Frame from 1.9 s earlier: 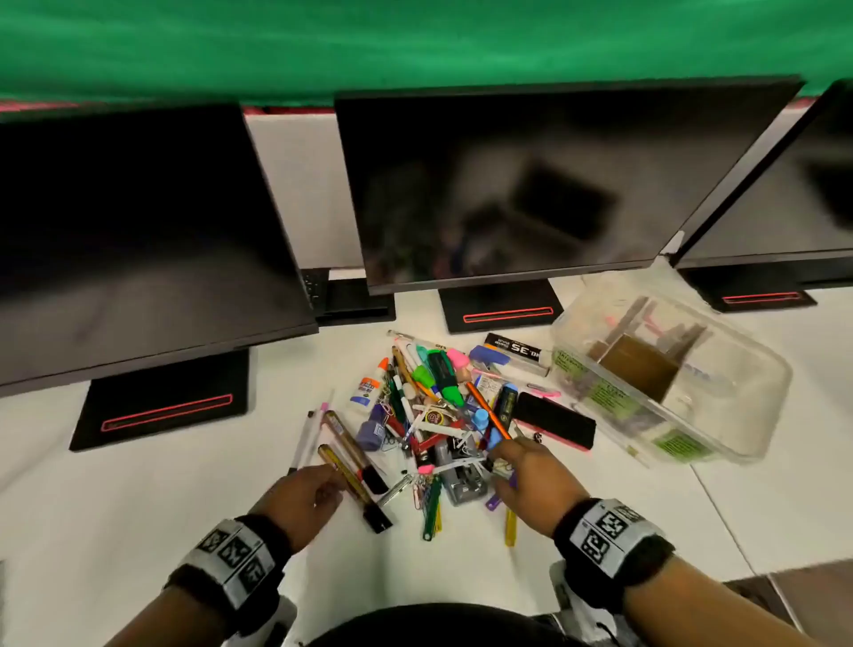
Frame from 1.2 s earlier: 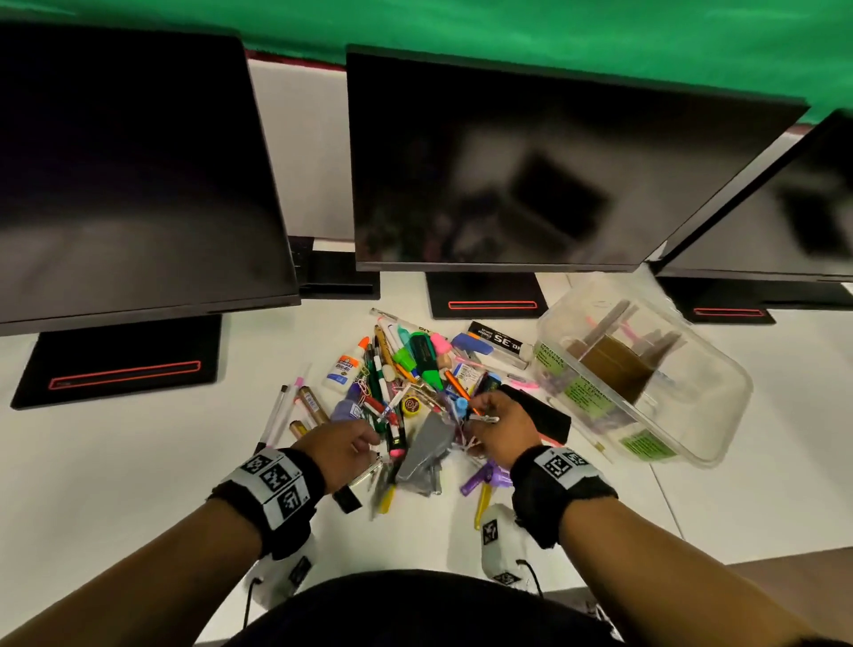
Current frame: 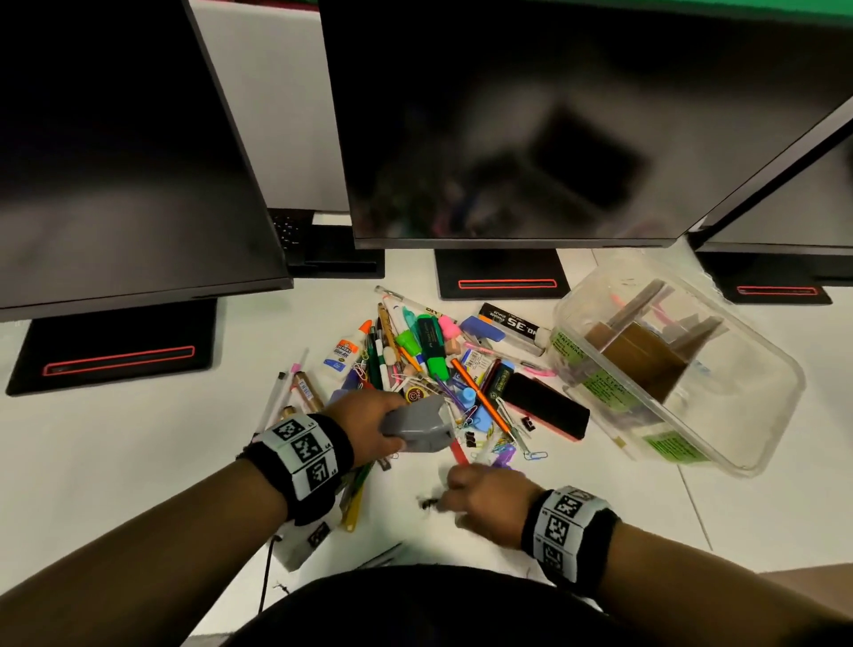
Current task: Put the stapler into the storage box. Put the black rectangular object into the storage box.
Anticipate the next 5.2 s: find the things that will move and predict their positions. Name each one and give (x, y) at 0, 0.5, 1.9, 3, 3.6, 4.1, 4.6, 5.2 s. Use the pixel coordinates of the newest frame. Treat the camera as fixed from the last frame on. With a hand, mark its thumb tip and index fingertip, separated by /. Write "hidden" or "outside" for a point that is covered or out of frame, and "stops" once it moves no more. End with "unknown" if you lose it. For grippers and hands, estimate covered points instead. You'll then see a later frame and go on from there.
gray stapler: (418, 424) (389, 428) (726, 379) (810, 368) stops
black rectangular eraser with red back: (544, 404) (544, 404) (544, 404) (544, 404) (573, 414) (706, 344) (764, 381) (740, 375)
clear plastic storage box with dividers: (673, 367) (673, 367) (662, 351) (678, 347) (675, 351) (744, 344) (694, 352) (694, 349)
left hand: (406, 439)/(406, 414) (379, 438)/(381, 408) (580, 343)/(576, 345) (552, 381)/(543, 372) (551, 414)/(570, 383) (635, 376)/(651, 318) (589, 343)/(592, 347) (595, 342)/(598, 345)
right hand: (462, 515)/(437, 503) (427, 533)/(382, 533) (681, 384)/(679, 375) (672, 425)/(683, 424) (666, 419)/(675, 422) (724, 370)/(763, 322) (750, 388)/(772, 371) (726, 375)/(757, 360)

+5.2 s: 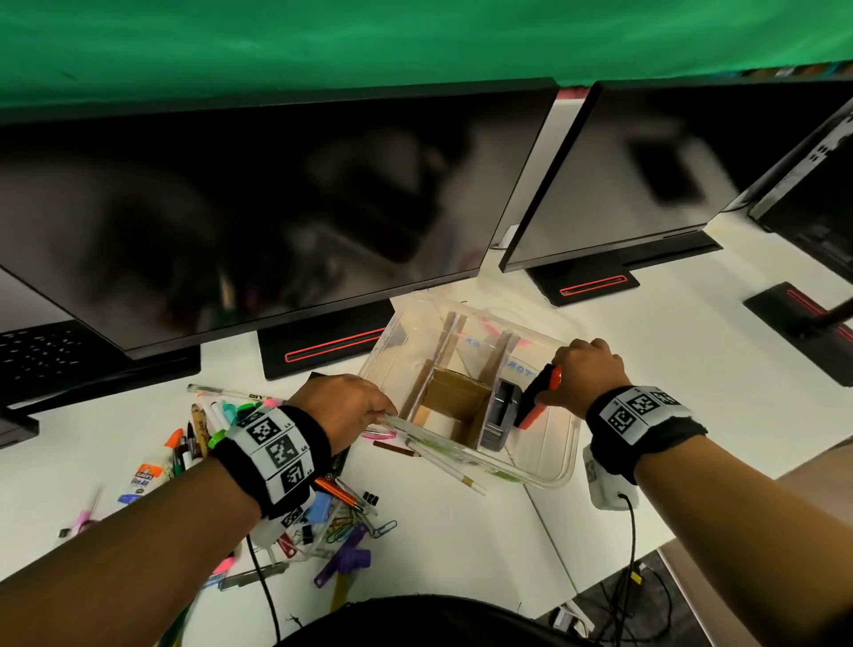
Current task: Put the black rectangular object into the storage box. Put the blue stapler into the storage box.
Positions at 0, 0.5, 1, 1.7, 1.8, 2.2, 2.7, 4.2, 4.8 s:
black and white No. 35 staple box: hidden (343, 386) (350, 364) (444, 397) (459, 392) (520, 399) (529, 413) hidden hidden
blue stapler: (301, 410) (301, 410) (301, 410) (301, 410) (301, 410) (301, 410) (301, 410) (301, 410) (324, 393)
clear plastic storage box with dividers: (472, 394) (472, 385) (473, 386) (493, 395) (493, 395) (477, 398) (474, 395) (466, 387) (467, 387)
left hand: (393, 404)/(405, 402) (345, 391)/(351, 371) (351, 383)/(347, 360) (436, 422)/(448, 363) (430, 423)/(442, 361) (391, 412)/(402, 409) (389, 411)/(400, 412) (320, 444)/(311, 436) (317, 393)/(330, 376)
right hand: (532, 395)/(558, 372) (485, 438)/(490, 422) (478, 458)/(466, 442) (452, 422)/(454, 376) (481, 411)/(487, 374) (544, 413)/(556, 395) (537, 431)/(538, 411) (469, 454)/(469, 460) (468, 453)/(469, 456)

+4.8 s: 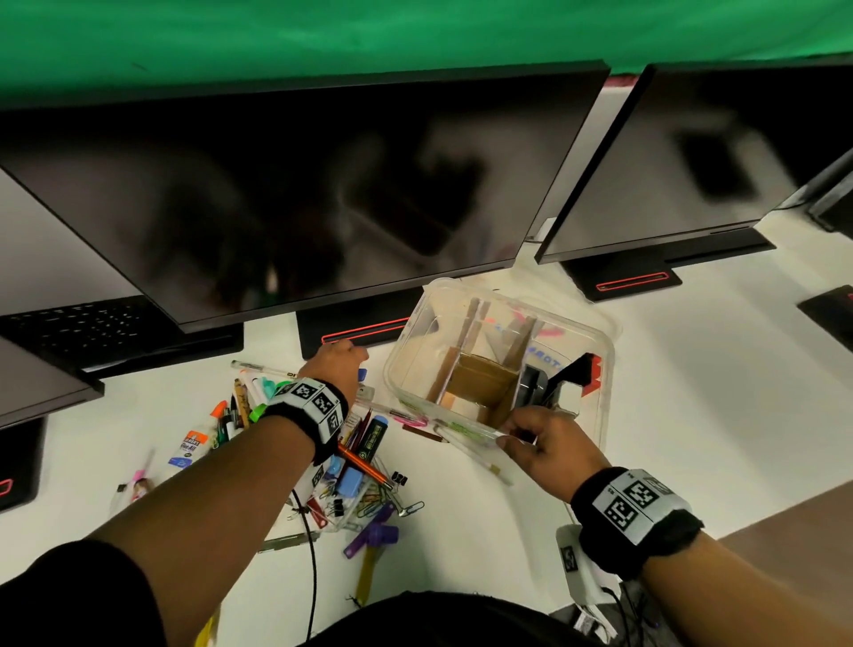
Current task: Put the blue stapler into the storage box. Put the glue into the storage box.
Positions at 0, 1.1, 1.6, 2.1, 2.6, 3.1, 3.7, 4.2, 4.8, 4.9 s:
blue stapler: (360, 372) (508, 334) (532, 383) (529, 394) (523, 377) stops
small blue and white box: hidden hidden hidden hidden hidden (354, 423) (408, 377) (567, 323) (556, 370) (555, 369)
left hand: (352, 374)/(364, 358) (448, 368)/(457, 332) (415, 400)/(426, 400) (416, 399)/(426, 398) (362, 421)/(348, 401) (351, 443)/(355, 409) (417, 397)/(422, 338) (420, 396)/(431, 391) (418, 393)/(427, 399) (413, 392)/(424, 399)
right hand: (498, 439)/(499, 442) (530, 333)/(539, 330) (526, 359)/(533, 345) (529, 377)/(525, 368) (470, 424)/(460, 417) (470, 423)/(453, 416) (426, 374)/(429, 380) (571, 312)/(569, 302) (553, 378)/(568, 353) (550, 374)/(566, 350)

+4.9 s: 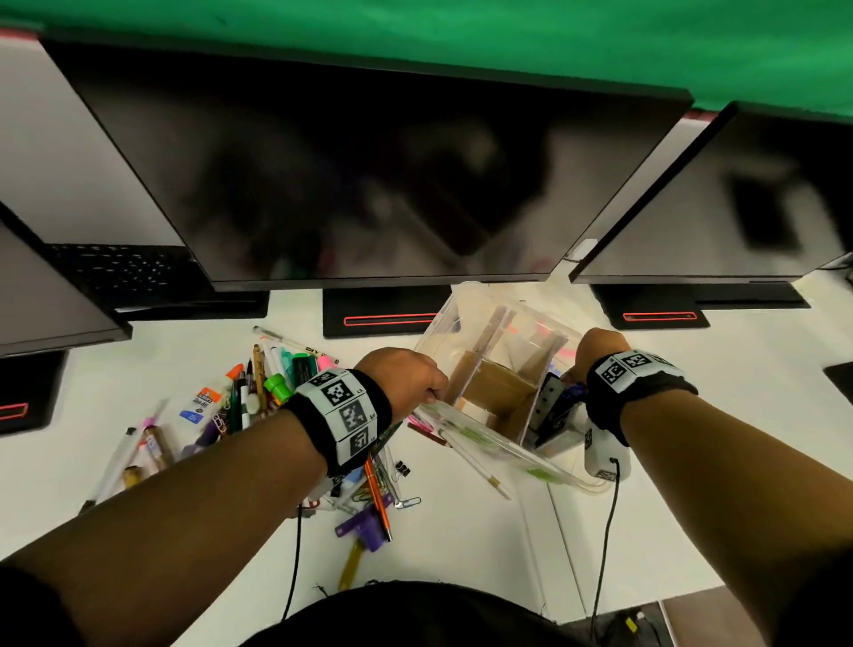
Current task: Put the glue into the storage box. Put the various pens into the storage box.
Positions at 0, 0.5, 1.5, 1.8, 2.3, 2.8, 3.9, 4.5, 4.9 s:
small blue and white box: (572, 391) (558, 377) stops
clear plastic storage box with dividers: (516, 384) (524, 382) (501, 377) (495, 379) (489, 383) (480, 383) stops
purple glue stick: hidden hidden (199, 453) (199, 453) (199, 453) (214, 425) (522, 433) hidden hidden
left hand: (432, 389)/(441, 397) (416, 387)/(426, 368) (387, 448)/(408, 420) (366, 427)/(380, 407) (202, 416)/(209, 411) (209, 455)/(198, 421) (396, 383)/(412, 381) (356, 379)/(403, 379) (211, 397)/(247, 394)
right hand: (566, 395)/(586, 373) (469, 432)/(472, 422) (440, 414)/(432, 409) (434, 409)/(430, 403) (432, 405)/(433, 409) (430, 409)/(431, 413) (525, 441)/(524, 439) (511, 421)/(522, 428) (421, 407)/(422, 400)

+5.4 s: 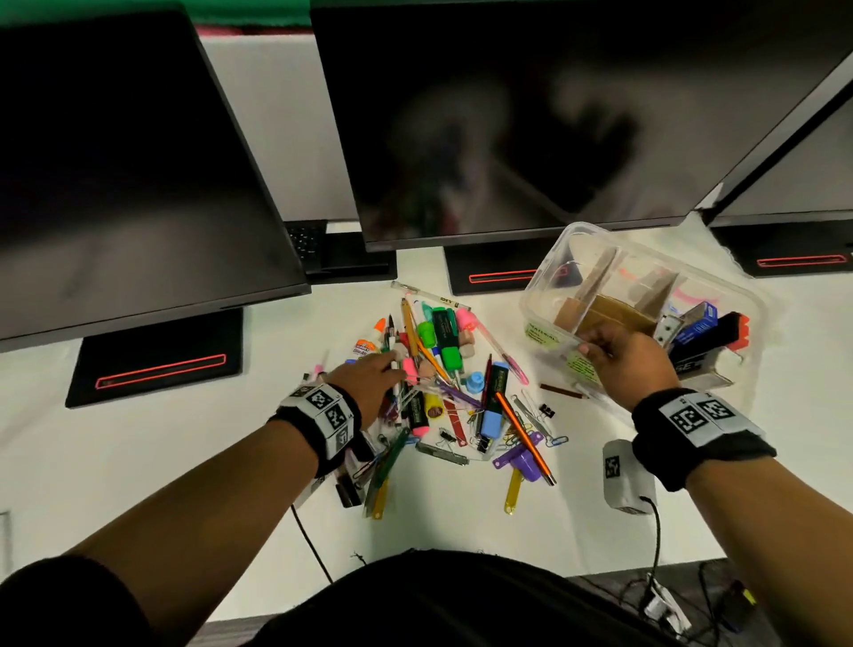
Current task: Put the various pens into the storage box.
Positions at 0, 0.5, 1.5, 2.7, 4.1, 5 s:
white glue bottle with orange cap: (367, 344) (367, 344) (367, 344) (378, 322) (664, 368) hidden
left hand: (365, 398)/(409, 364) (361, 409)/(407, 373) (280, 402)/(263, 366) (380, 327)/(363, 323) (547, 325)/(554, 328) (408, 373)/(423, 370)
right hand: (581, 345)/(580, 345) (580, 345)/(580, 345) (580, 343)/(580, 346) (580, 341)/(578, 345) (661, 367)/(659, 373) (597, 426)/(590, 403)

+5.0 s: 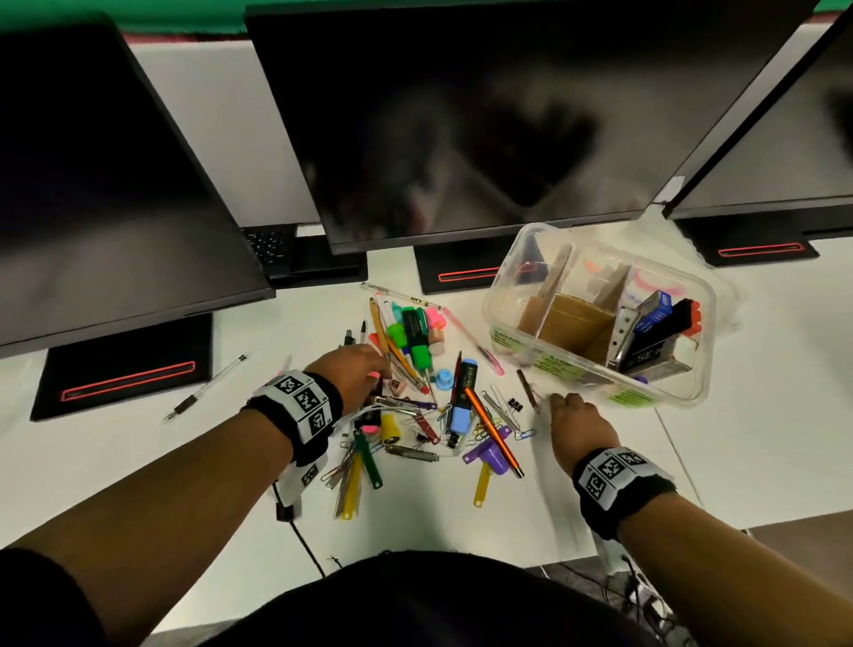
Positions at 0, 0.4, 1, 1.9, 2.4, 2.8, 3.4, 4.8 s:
bunch of orange pencil, pens and blue highlighter: (478, 419) (475, 408) (467, 380) (445, 347) (445, 360) (444, 334) (548, 261) (539, 291)
bunch of gold markers and pens: (281, 455) (281, 455) (281, 455) (271, 408) (258, 401) (269, 390) (264, 363) (587, 189)
left hand: (375, 373)/(391, 370) (307, 387)/(317, 365) (225, 401)/(223, 376) (310, 442)/(270, 411) (290, 432)/(249, 408) (285, 419)/(270, 410) (273, 390)/(260, 385) (566, 220)/(556, 211)
right hand: (562, 418)/(557, 396) (477, 418)/(486, 410) (459, 388)/(481, 382) (455, 367)/(465, 335) (456, 369)/(462, 368) (439, 354)/(449, 356) (520, 267)/(521, 274) (555, 360)/(554, 354)

